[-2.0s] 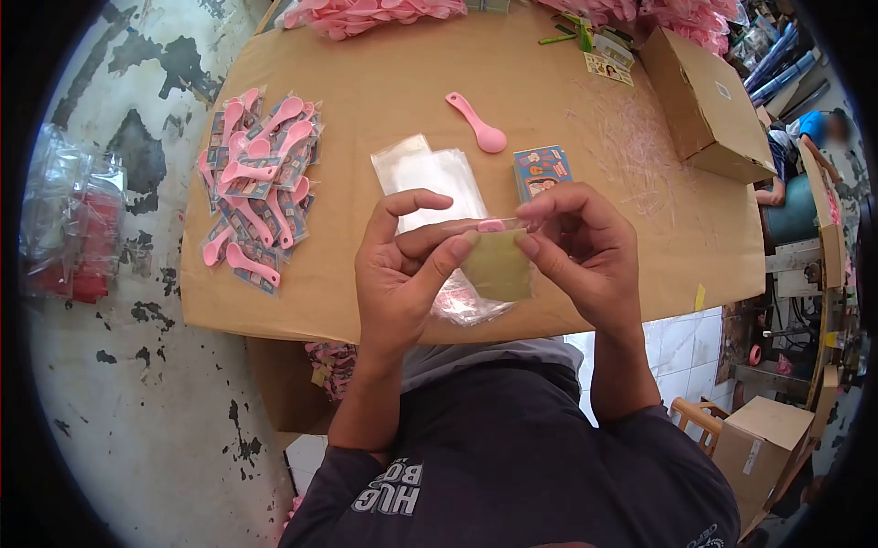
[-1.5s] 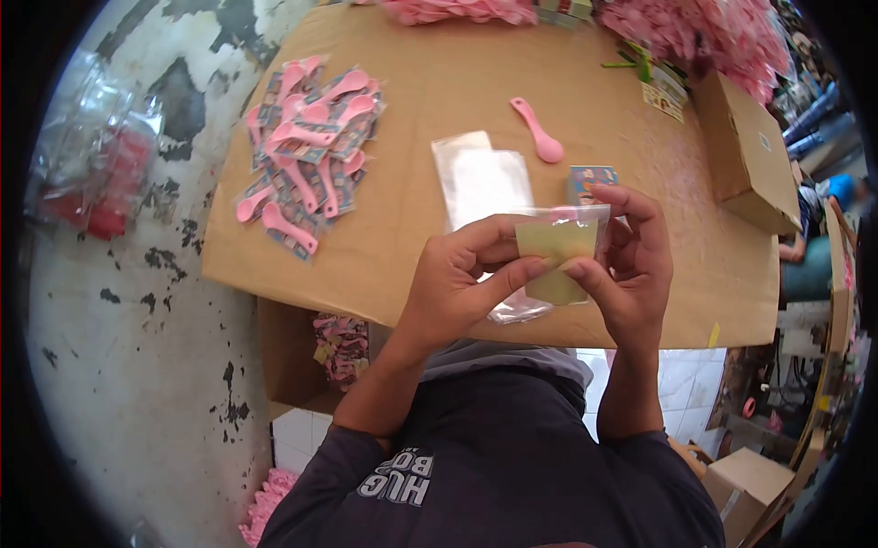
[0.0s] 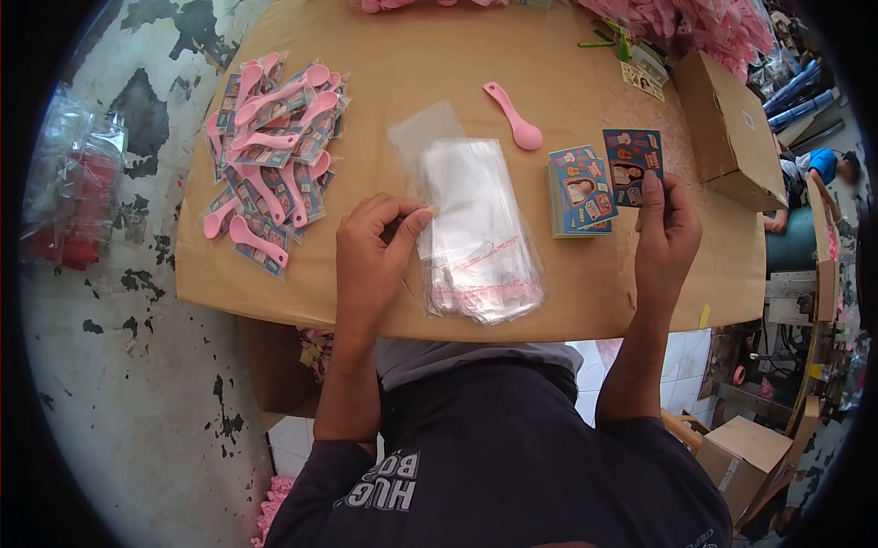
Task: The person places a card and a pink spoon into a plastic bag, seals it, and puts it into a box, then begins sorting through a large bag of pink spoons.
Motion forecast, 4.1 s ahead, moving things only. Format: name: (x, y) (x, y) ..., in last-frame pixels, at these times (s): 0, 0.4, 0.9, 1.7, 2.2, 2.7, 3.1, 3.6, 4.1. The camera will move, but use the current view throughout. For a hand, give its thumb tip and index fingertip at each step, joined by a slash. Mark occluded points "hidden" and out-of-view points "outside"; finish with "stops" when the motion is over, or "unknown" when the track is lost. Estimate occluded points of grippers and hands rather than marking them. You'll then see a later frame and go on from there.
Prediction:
blue printed card: (632, 167) (487, 222) (495, 229) (486, 229) (491, 245) (491, 239) (497, 228) (492, 254) (474, 225)
clear plastic bag: (473, 226) (463, 233) (385, 198) (388, 220) (397, 218) (413, 224) (424, 229) (457, 242) (470, 251)
left hand: (427, 209)/(419, 211) (422, 209)/(420, 211) (364, 186)/(384, 195) (372, 199)/(386, 206) (385, 190)/(384, 168) (406, 183)/(411, 167) (428, 194)/(431, 173) (464, 211)/(468, 189) (463, 212)/(462, 188)
right hand: (652, 173)/(638, 178) (513, 217)/(516, 227) (518, 229)/(523, 235) (512, 226)/(515, 235) (513, 245)/(508, 244) (510, 247)/(505, 244) (515, 240)/(506, 234) (506, 259)/(498, 255) (519, 244)/(520, 238)

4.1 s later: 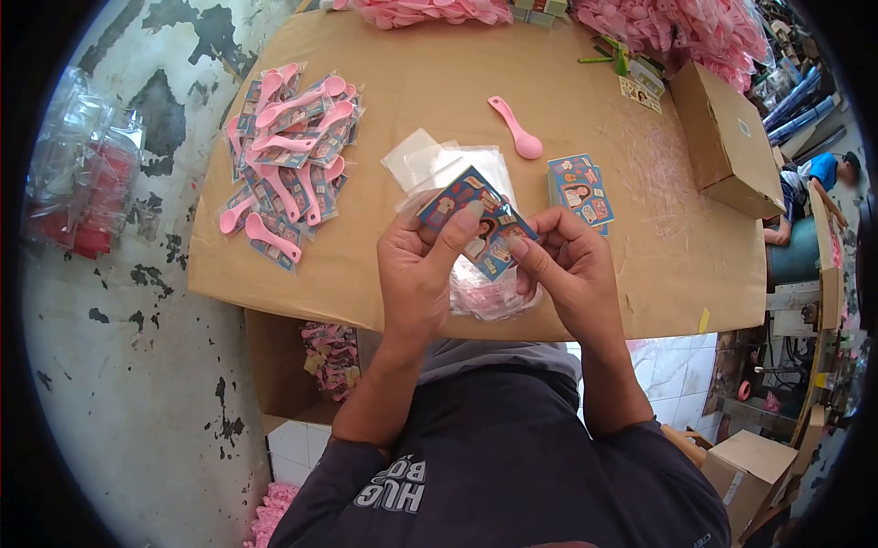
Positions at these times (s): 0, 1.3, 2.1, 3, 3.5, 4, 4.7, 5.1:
blue printed card: (476, 222) (465, 237) (344, 232) (326, 212) (379, 210) (452, 230) (446, 234) (448, 242)
clear plastic bag: (469, 230) (495, 257) (359, 240) (348, 214) (405, 219) (469, 251) (462, 256) (465, 263)
pink plastic spoon: (516, 127) (516, 127) (516, 127) (550, 219) (447, 225) (455, 225) (442, 224) (442, 233)
left hand: (466, 207)/(465, 187) (487, 219)/(487, 162) (322, 202)/(342, 175) (287, 202)/(309, 161) (344, 199)/(380, 159) (423, 200)/(471, 179) (442, 208)/(481, 192) (436, 212)/(479, 197)
right hand: (517, 238)/(518, 235) (499, 248)/(535, 239) (537, 166)/(544, 146) (603, 195)/(606, 177) (514, 240)/(519, 223) (493, 258)/(527, 234) (487, 265)/(521, 244) (485, 279)/(515, 246)

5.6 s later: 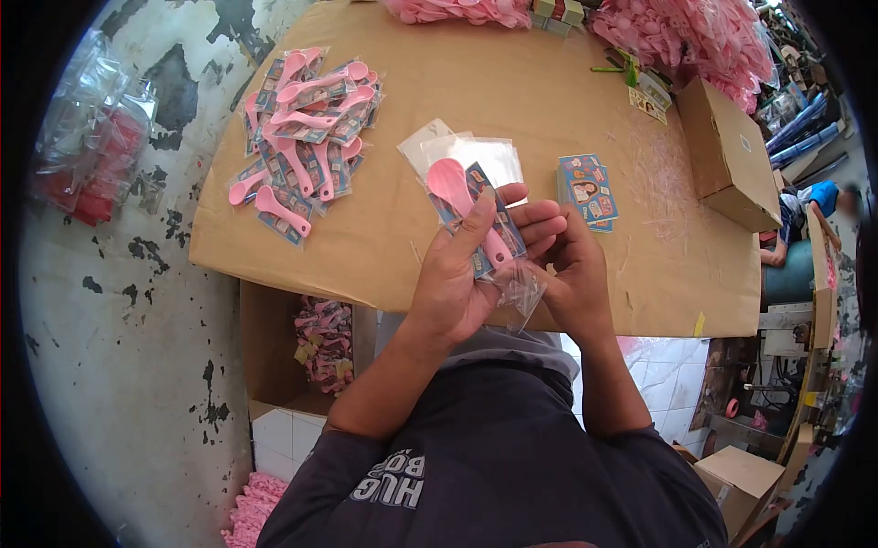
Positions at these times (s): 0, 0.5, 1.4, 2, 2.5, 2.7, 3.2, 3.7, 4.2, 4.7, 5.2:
blue printed card: (476, 219) (454, 202) (510, 219) (515, 242) (522, 261) (524, 268) (529, 274) (518, 251) (524, 253) (539, 262) (526, 245)
clear plastic bag: (488, 241) (468, 221) (523, 263) (520, 219) (531, 237) (533, 244) (538, 261) (524, 232) (525, 243) (539, 260) (526, 242)
pink plastic spoon: (469, 210) (442, 193) (501, 209) (526, 203) (539, 225) (543, 233) (550, 249) (532, 214) (530, 213) (543, 218) (528, 202)
left hand: (477, 191)/(518, 183) (444, 164)/(488, 153) (489, 171)/(539, 169) (521, 208)/(528, 177) (533, 229)/(533, 163) (534, 238)/(535, 169) (537, 251)/(547, 194) (520, 212)/(527, 197) (504, 216)/(515, 199) (499, 219)/(509, 218) (507, 217)/(494, 176)
right hand: (503, 258)/(530, 224) (688, 181)/(702, 163) (533, 231)/(507, 208) (521, 234)/(552, 152) (563, 192)/(575, 161) (563, 192)/(569, 164) (599, 181)/(609, 166) (621, 209)/(609, 205) (561, 213)/(551, 207) (576, 225)/(563, 224) (561, 207)/(564, 184)

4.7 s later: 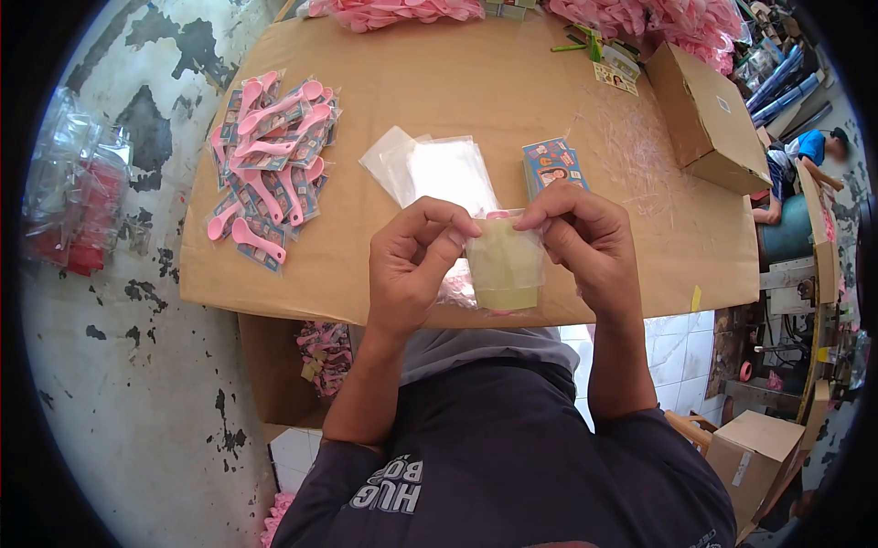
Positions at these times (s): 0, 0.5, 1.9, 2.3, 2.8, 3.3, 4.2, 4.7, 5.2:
blue printed card: (503, 263) (487, 247) hidden hidden hidden hidden hidden hidden hidden
clear plastic bag: (503, 260) (487, 244) hidden hidden hidden hidden hidden hidden hidden
pink plastic spoon: (502, 216) (484, 202) hidden hidden hidden hidden hidden hidden hidden
large bunch of packaged spoons: (263, 195) (263, 195) (263, 195) (263, 195) (280, 259) (276, 285) (310, 358) hidden hidden
bunch of packaged spoons: hidden hidden hidden hidden hidden (249, 191) (249, 191) (272, 166) (263, 186)
bunch of packaged spoons: hidden hidden hidden hidden hidden (233, 167) (233, 167) (245, 149) (239, 170)
left hand: (457, 224)/(467, 221) (464, 221)/(447, 180) (241, 252)/(204, 232) (231, 303)/(212, 293) (237, 313)/(238, 289) (242, 341)/(247, 322) (308, 379)/(313, 370) (376, 375)/(358, 359) (366, 386)/(359, 364)
right hand: (539, 219)/(523, 220) (518, 203)/(520, 177) (368, 194)/(341, 124) (259, 188)/(252, 126) (257, 286)/(242, 217) (250, 333)/(225, 279) (226, 393)/(196, 369) (244, 162)/(225, 132) (241, 189)/(227, 155)

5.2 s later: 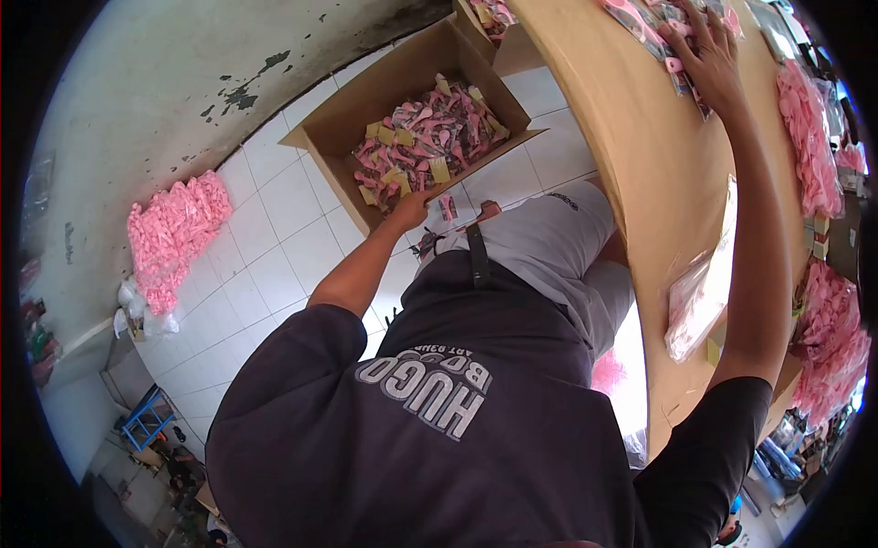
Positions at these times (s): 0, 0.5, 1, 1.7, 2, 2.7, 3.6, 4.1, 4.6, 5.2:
bunch of packaged spoons: (672, 58) (666, 57) (636, 56) (644, 96) (644, 96) (633, 145) (535, 139) (462, 144) hidden hidden
bunch of packaged spoons: (686, 30) (688, 28) (666, 14) (610, 47) (610, 47) (610, 47) (610, 47) (610, 47) (586, 61) (455, 113)
pair of packaged spoons: hidden hidden (721, 14) outside (705, 14) (724, 44) stops
open cardboard box: (412, 134) (433, 158) (439, 155) (536, 176) stops
left hand: (423, 203)/(442, 183) (451, 228)/(461, 211) (457, 258)/(468, 243) (453, 97)/(460, 89) (474, 78)/(479, 66) (535, 39)/(543, 27) (504, 126)/(553, 126) (445, 119)/(452, 120) (506, 44)/(521, 31) (434, 107)/(443, 71)
right hand: (665, 32)/(681, 3) (666, 36)/(684, 6) (635, 37)/outside outside (675, 3)/outside (639, 122)/(690, 83) (560, 216)/(561, 147) (670, 96)/(693, 34) (598, 101)/(611, 35) (534, 120)/(536, 45)

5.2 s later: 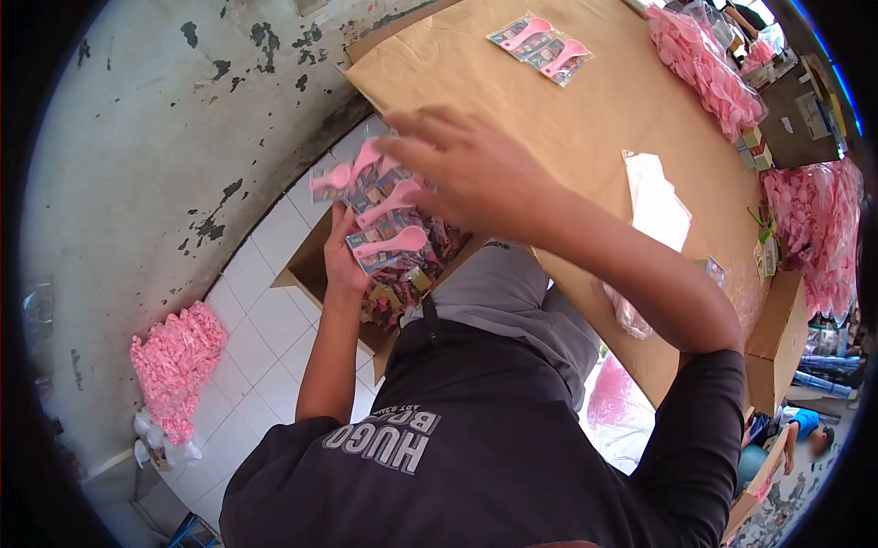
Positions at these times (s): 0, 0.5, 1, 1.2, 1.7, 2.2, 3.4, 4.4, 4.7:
bunch of packaged spoons: (373, 205) (403, 247) hidden hidden hidden hidden hidden hidden hidden
pair of packaged spoons: (540, 48) (535, 47) (470, 90) (408, 157) (379, 242) hidden hidden hidden hidden
large bag of pink spoons: (704, 70) (704, 70) (704, 70) (704, 70) (704, 70) (704, 70) (704, 70) (695, 81) (617, 46)
left hand: (353, 207)/(355, 175) (369, 257)/(372, 258) (360, 185)/(385, 178) (322, 168)/(386, 147) (371, 233)/(383, 226) (392, 181)/(409, 191) (707, 89)/(705, 77) (712, 61)/(703, 56) (610, 2)/(610, 10)
right hand: (403, 195)/(381, 140) (524, 72)/(527, 31) (464, 136)/(458, 97) (421, 215)/(402, 168) (457, 209)/(437, 166) (565, 220)/(562, 187) (665, 349)/(688, 332) (671, 353)/(683, 342) (669, 354)/(681, 342)

